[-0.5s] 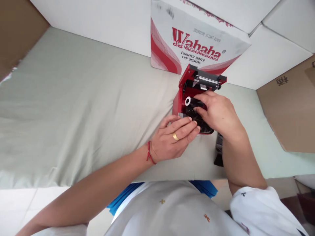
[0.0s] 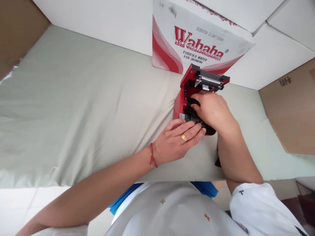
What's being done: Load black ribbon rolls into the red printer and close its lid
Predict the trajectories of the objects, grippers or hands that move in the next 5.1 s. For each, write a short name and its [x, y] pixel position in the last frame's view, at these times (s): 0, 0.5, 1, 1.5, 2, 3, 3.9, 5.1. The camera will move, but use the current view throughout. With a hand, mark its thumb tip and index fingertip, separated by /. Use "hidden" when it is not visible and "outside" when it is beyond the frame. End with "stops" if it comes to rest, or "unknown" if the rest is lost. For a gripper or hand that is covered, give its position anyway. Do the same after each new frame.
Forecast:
red and black printer lid: [205, 78] [205, 78] [199, 96] [197, 100] [204, 78] stops
black ribbon roll: [218, 159] [218, 159] [218, 159] [218, 159] [218, 159] [218, 159] hidden [222, 129]
black ribbon roll: [193, 103] [193, 109] [193, 109] [193, 109] [193, 109] [193, 109] [237, 129] [214, 143]
left hand: [193, 138]/[206, 132] [190, 137]/[205, 129] [194, 138]/[205, 134] [192, 139]/[204, 136] [174, 122]/[186, 121] [170, 122]/[178, 118] [169, 120]/[162, 121] [167, 120]/[163, 121]
right hand: [197, 104]/[191, 100] [223, 72]/[222, 60] [214, 106]/[207, 98] [204, 121]/[199, 114] [193, 141]/[187, 131] [206, 107]/[198, 107] [234, 136]/[230, 126] [222, 131]/[215, 124]

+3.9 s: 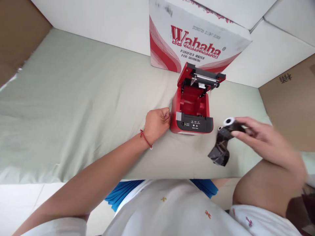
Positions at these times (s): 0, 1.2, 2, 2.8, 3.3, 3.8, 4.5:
red and black printer lid: [201, 76] [201, 76] [201, 76] [196, 77] [194, 97] [201, 76] [201, 76]
black ribbon roll: hidden [220, 126] [189, 101] [191, 108] stops
black ribbon roll: [233, 125] [210, 139] stops
left hand: [167, 118]/[160, 120] [166, 118]/[160, 120] [192, 138]/[200, 131] [193, 139]/[201, 136] [192, 139]/[202, 138] [169, 110]/[173, 105] [182, 112]/[176, 85]
right hand: [231, 133]/[227, 123] [219, 128]/[212, 121] [193, 103]/[186, 96] [203, 83]/[196, 72] [206, 121]/[188, 109] [201, 138]/[180, 130] [201, 140]/[184, 132]

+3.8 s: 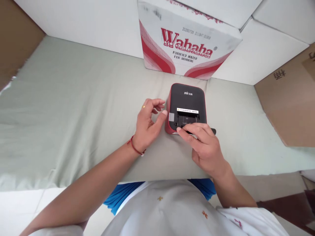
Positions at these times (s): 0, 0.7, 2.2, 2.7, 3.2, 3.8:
black ribbon roll: [184, 108] [184, 108] [224, 132] [227, 154] stops
black ribbon roll: [214, 132] [214, 132] [214, 132] [205, 135] [192, 106] [184, 101]
left hand: [163, 111]/[166, 106] [176, 112]/[169, 85] [187, 139]/[187, 143] [186, 141]/[188, 144] [187, 143]/[198, 141] [196, 138]/[200, 127]
right hand: [195, 138]/[172, 130] [195, 140]/[177, 132] [225, 128]/[222, 124] [210, 137]/[203, 133] [196, 109]/[189, 102] [188, 103]/[183, 99]

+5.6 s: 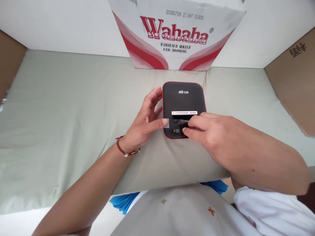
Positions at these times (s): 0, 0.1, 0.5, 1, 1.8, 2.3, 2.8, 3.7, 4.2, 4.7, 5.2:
red and black printer lid: [184, 98] [184, 98] [184, 98] [184, 98] [184, 98] [184, 98] [184, 98] [184, 98] [184, 98] [181, 71] [182, 97]
black ribbon roll: [235, 156] [235, 156] [235, 156] [235, 156] [235, 156] [231, 126] [231, 127] [179, 99] [178, 97] [177, 105] [177, 105]
black ribbon roll: hidden hidden [180, 107] [180, 105] [206, 133] [200, 141] stops
left hand: [170, 122]/[164, 89] [170, 122]/[163, 87] [169, 123]/[160, 86] [178, 139]/[179, 132] [180, 138]/[184, 138] [178, 138]/[184, 137] [179, 137]/[182, 137] [182, 142]/[193, 134] [186, 142]/[192, 140] [184, 142]/[190, 140] [182, 141]/[189, 142]

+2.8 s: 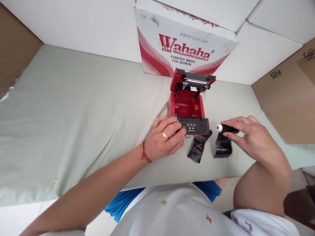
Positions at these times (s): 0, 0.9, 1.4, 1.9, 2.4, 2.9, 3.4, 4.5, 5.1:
red and black printer lid: [193, 80] [193, 80] [193, 80] [190, 79] [188, 100] [188, 100] [192, 79] stops
black ribbon roll: [226, 130] [184, 102] [183, 101] [183, 107] stops
left hand: [183, 135]/[187, 134] [187, 139]/[197, 132] [190, 139]/[196, 137] [188, 139]/[193, 137] [186, 138]/[193, 139] [184, 138]/[193, 136] [165, 122]/[180, 119] [165, 125]/[178, 120] [182, 135]/[185, 134]
right hand: [224, 131]/[218, 126] [188, 105]/[180, 100] [184, 105]/[178, 99] [197, 82]/[190, 72] [206, 121]/[187, 115] [203, 121]/[186, 115] [195, 138]/[178, 131] [201, 107]/[188, 106] [186, 109]/[184, 105]

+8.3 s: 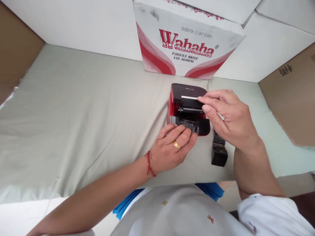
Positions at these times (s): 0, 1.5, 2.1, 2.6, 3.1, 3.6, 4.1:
red and black printer lid: [190, 96] [194, 77] stops
black ribbon roll: [219, 144] [219, 144] [219, 144] [219, 144] [221, 134] [225, 128] [221, 122]
black ribbon roll: hidden hidden [184, 110] [198, 102] [204, 143] stops
left hand: [189, 140]/[197, 136] [166, 119]/[174, 124] [173, 133]/[186, 130] [184, 137]/[189, 132] [184, 136]/[187, 132] stops
right hand: [205, 107]/[194, 102] [191, 138]/[185, 128] [192, 107]/[188, 106] [202, 111]/[198, 101] [215, 129]/[211, 126] [225, 130]/[220, 125] [221, 127]/[215, 119]

